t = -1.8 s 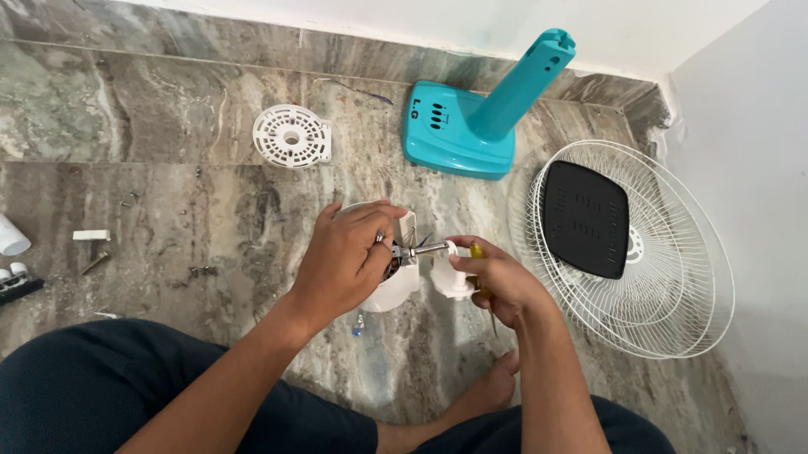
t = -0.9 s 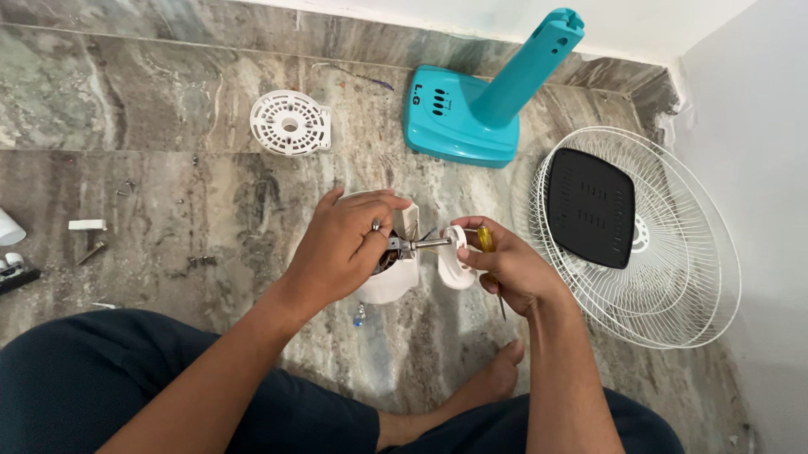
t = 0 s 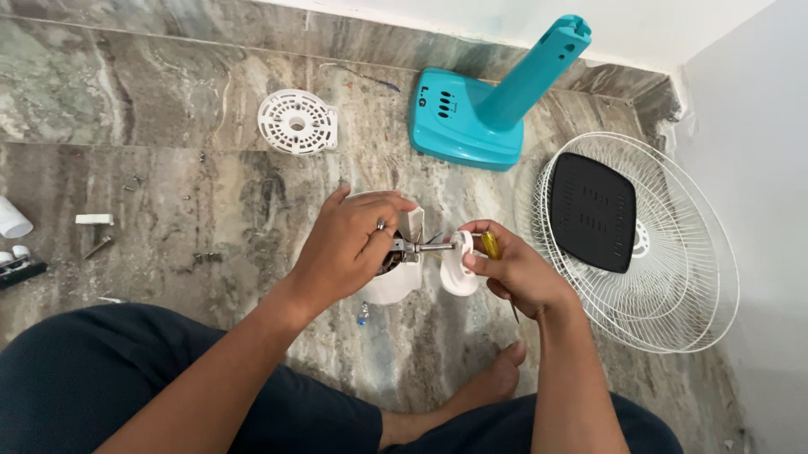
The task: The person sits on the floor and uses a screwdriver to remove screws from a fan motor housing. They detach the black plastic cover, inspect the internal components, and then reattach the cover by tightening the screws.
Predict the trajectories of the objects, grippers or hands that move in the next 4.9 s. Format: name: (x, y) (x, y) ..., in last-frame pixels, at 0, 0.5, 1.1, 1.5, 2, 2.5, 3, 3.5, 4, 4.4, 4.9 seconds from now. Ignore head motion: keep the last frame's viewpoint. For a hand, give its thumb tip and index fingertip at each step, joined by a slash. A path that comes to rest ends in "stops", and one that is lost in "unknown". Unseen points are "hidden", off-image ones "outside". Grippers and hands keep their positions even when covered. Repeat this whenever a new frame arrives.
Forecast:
fan motor in white housing: (385, 252) (385, 251) (386, 250) (383, 248) (368, 252) (367, 250) (377, 250) stops
white plastic neck bracket: (458, 264) (458, 260) (456, 251) (457, 237) (439, 239) (437, 253) (444, 249) (447, 253) (448, 250) (455, 260) (468, 250)
yellow-handled screwdriver: (495, 259) (497, 255) (495, 246) (488, 235) (467, 240) (469, 249) (479, 239) (478, 239) (483, 241) (476, 241) (490, 246)
left hand: (386, 229)/(384, 235) (390, 225)/(388, 236) (380, 223)/(381, 229) (369, 211)/(367, 217) (347, 208)/(343, 221) (357, 198)/(366, 204) (372, 205)/(377, 213) (376, 207)/(380, 215) (382, 211)/(377, 227) (383, 218)/(387, 223) (388, 217)/(385, 224)
right hand: (461, 259)/(459, 234) (460, 258)/(459, 232) (458, 262)/(458, 226) (445, 255)/(460, 214) (438, 261)/(448, 221) (443, 248)/(433, 227) (447, 259)/(441, 224) (450, 254)/(443, 224) (452, 259)/(446, 225) (456, 245)/(446, 237) (465, 218)/(456, 251)

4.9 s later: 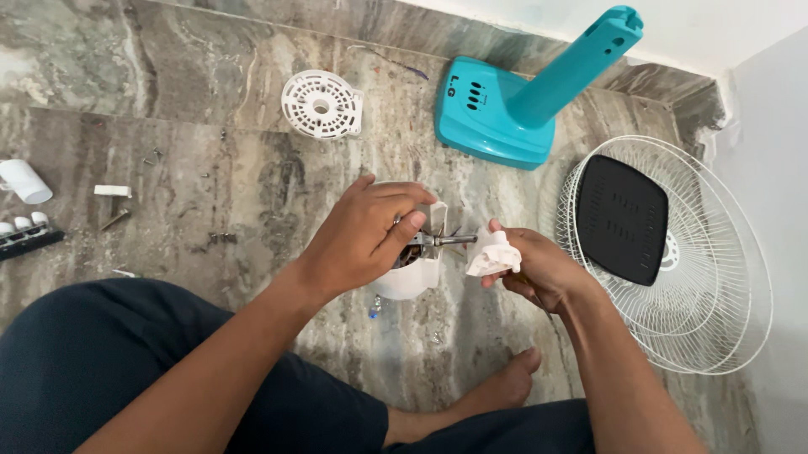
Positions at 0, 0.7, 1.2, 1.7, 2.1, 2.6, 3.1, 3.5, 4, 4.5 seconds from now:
white plastic neck bracket: (492, 253) (496, 242) (494, 225) (486, 241) (486, 242) (464, 253) (470, 257) (466, 261) (451, 258) (450, 257)
yellow-handled screwdriver: (516, 251) (535, 259) (541, 261) (537, 274) (537, 275) (532, 291) (538, 298) (505, 263) (477, 254) (475, 251)
left hand: (419, 215)/(414, 222) (413, 204)/(395, 221) (409, 200)/(412, 201) (409, 202)/(395, 218) (408, 203)/(395, 217) (419, 211)/(400, 227) (422, 217)/(409, 223) (421, 220)/(413, 224) (416, 210)/(418, 195) (413, 204)/(414, 193)
right hand: (492, 221)/(479, 254) (516, 213)/(502, 226) (522, 209)/(508, 225) (510, 230)/(494, 242) (509, 232)/(494, 244) (482, 244)/(477, 255) (474, 239)/(478, 272) (468, 253)/(472, 275) (454, 285)/(466, 254) (449, 281)/(466, 251)

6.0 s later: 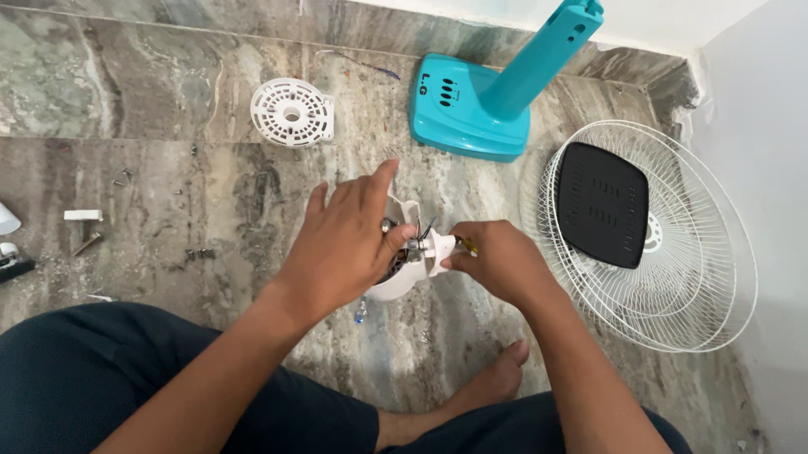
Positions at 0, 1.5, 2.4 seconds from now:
fan motor in white housing: (385, 251) (405, 245) (406, 254)
white plastic neck bracket: (439, 251) (433, 204) (437, 214)
yellow-handled screwdriver: (470, 248) (483, 221) (477, 213)
left hand: (406, 227)/(389, 166) (411, 232)/(409, 208) (416, 243)/(417, 222)
right hand: (446, 266)/(453, 245) (438, 232)/(447, 199) (448, 210)/(454, 192)

